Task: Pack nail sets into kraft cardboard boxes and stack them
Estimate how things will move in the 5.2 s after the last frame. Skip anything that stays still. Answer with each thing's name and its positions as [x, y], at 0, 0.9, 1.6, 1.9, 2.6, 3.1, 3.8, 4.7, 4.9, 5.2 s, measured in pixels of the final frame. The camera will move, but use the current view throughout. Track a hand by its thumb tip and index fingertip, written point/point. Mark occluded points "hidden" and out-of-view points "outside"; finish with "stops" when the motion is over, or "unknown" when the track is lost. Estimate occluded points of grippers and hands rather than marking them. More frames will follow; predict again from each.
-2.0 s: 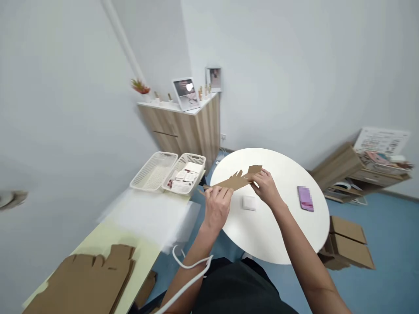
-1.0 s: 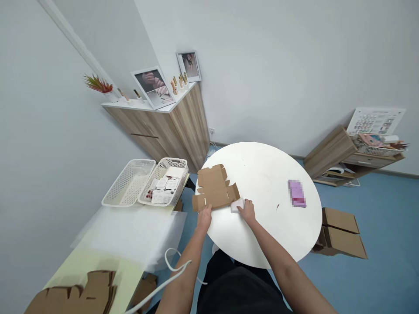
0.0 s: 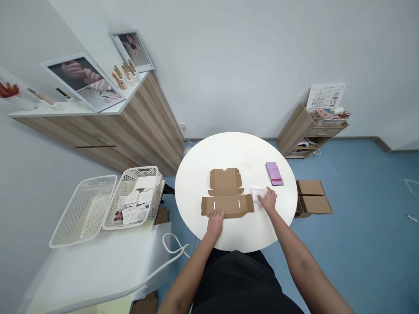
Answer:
left hand: [218, 218]/[224, 216] [228, 216]/[231, 218] [229, 217]/[226, 194] stops
right hand: [259, 195]/[265, 188] [239, 191]/[238, 192] [240, 197]/[238, 200] [241, 198]/[240, 199] [243, 207]/[243, 210] [252, 202]/[253, 200] [244, 197]/[245, 199] [236, 205]/[241, 204] stops

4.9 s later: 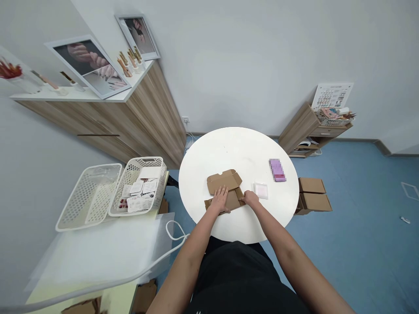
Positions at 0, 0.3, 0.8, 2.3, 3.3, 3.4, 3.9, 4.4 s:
kraft cardboard mailer box: [226, 191] [226, 191] [233, 191] [236, 192] stops
left hand: [230, 213]/[229, 187] [231, 215]/[230, 188] [231, 214]/[237, 189] [223, 199]/[223, 196] [226, 201]/[224, 204] [225, 201]/[224, 203] [236, 205]/[231, 193] [239, 210]/[233, 191]
right hand: [240, 200]/[244, 199] [242, 198]/[243, 199] [240, 206]/[238, 189] [244, 213]/[239, 190] [243, 213]/[238, 190] [243, 213]/[238, 190] [243, 215]/[238, 191] [259, 188]/[259, 178]

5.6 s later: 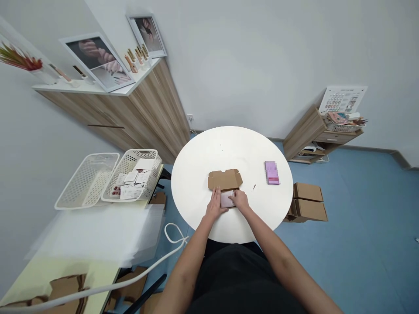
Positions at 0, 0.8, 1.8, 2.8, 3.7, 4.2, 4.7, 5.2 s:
kraft cardboard mailer box: [225, 188] [226, 190] [228, 199] [229, 196] [227, 189] stops
left hand: [227, 209]/[220, 187] [210, 179]/[206, 177] [214, 209]/[217, 198] [215, 206]/[213, 196] [218, 189]/[216, 185] [216, 187]/[215, 183] [216, 187]/[216, 183] [221, 197]/[220, 182]
right hand: [230, 197]/[233, 198] [239, 173]/[242, 174] [247, 205]/[239, 198] [244, 204]/[241, 193] [240, 188]/[237, 183] [238, 186]/[236, 182] [239, 184]/[237, 184] [236, 194]/[237, 179]

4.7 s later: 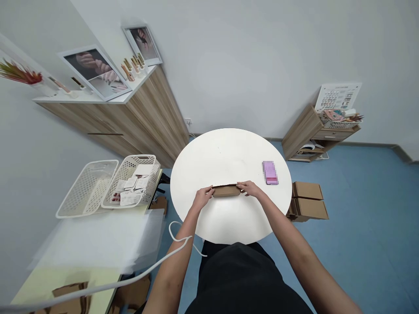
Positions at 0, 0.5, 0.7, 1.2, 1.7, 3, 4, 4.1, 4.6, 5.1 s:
kraft cardboard mailer box: [226, 190] [227, 192] [228, 192] [239, 195] [260, 205] [318, 184] hidden hidden hidden hidden
left hand: [214, 189]/[214, 186] [220, 199]/[218, 184] [222, 201]/[221, 186] [223, 198]/[230, 192] [248, 218]/[247, 200] unknown
right hand: [237, 186]/[235, 185] [234, 195]/[235, 180] [232, 200]/[232, 184] [244, 200]/[242, 189] [268, 205]/[267, 200] [323, 194]/[321, 187] [229, 211]/[226, 209] [213, 217]/[210, 215] [141, 209]/[139, 204] [111, 180]/[113, 177]

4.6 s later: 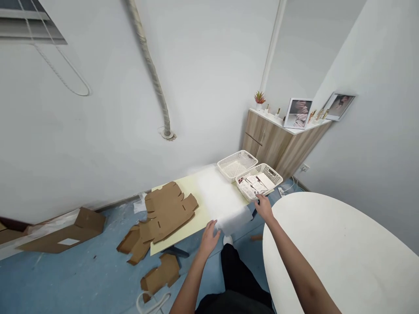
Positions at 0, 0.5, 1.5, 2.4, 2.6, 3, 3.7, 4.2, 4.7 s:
clear hinged plastic case: hidden hidden [241, 180] [350, 277] [385, 310] outside [332, 295] [320, 283] [320, 283]
left hand: [218, 230]/[217, 221] [233, 186]/[232, 177] [244, 187]/[240, 174] [351, 273]/[345, 271] [387, 310]/[374, 300] outside [312, 266]/[315, 276] [285, 241]/[286, 240] [251, 196]/[250, 187]
right hand: [256, 200]/[255, 195] [248, 165]/[248, 163] [244, 179]/[244, 183] [351, 282]/[351, 266] outside/[385, 297] outside [357, 311]/[347, 309] [334, 286]/[334, 283] [278, 198]/[279, 193]

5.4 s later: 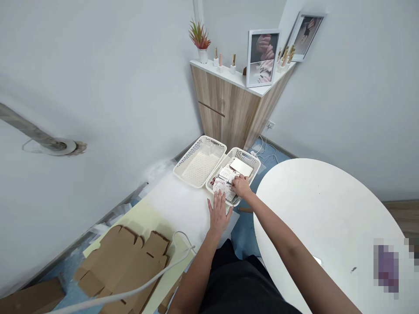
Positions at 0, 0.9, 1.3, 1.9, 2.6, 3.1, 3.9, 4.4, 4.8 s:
clear hinged plastic case: [318, 263] [318, 263] [318, 263] [318, 263] [318, 263] [318, 263] [311, 257] [305, 254] [308, 251]
white card of pale nails: [228, 175] [243, 186] [244, 191] hidden hidden hidden hidden hidden hidden
card of red-brown press-on nails: hidden hidden hidden [226, 183] [226, 175] [235, 180] [300, 252] [296, 250] [303, 253]
left hand: [232, 206]/[226, 192] [242, 188]/[236, 178] [241, 193]/[237, 183] [221, 192]/[224, 185] [224, 176]/[221, 172] [234, 182]/[228, 173] [297, 256]/[304, 245] [292, 256]/[298, 241] [302, 259]/[299, 247]
right hand: [234, 185]/[233, 187] [253, 199]/[248, 195] [250, 187]/[249, 184] [231, 186]/[231, 185] [234, 179]/[231, 181] [240, 181]/[240, 179] [330, 256]/[324, 255] [323, 270]/[322, 266] [327, 256]/[321, 251]

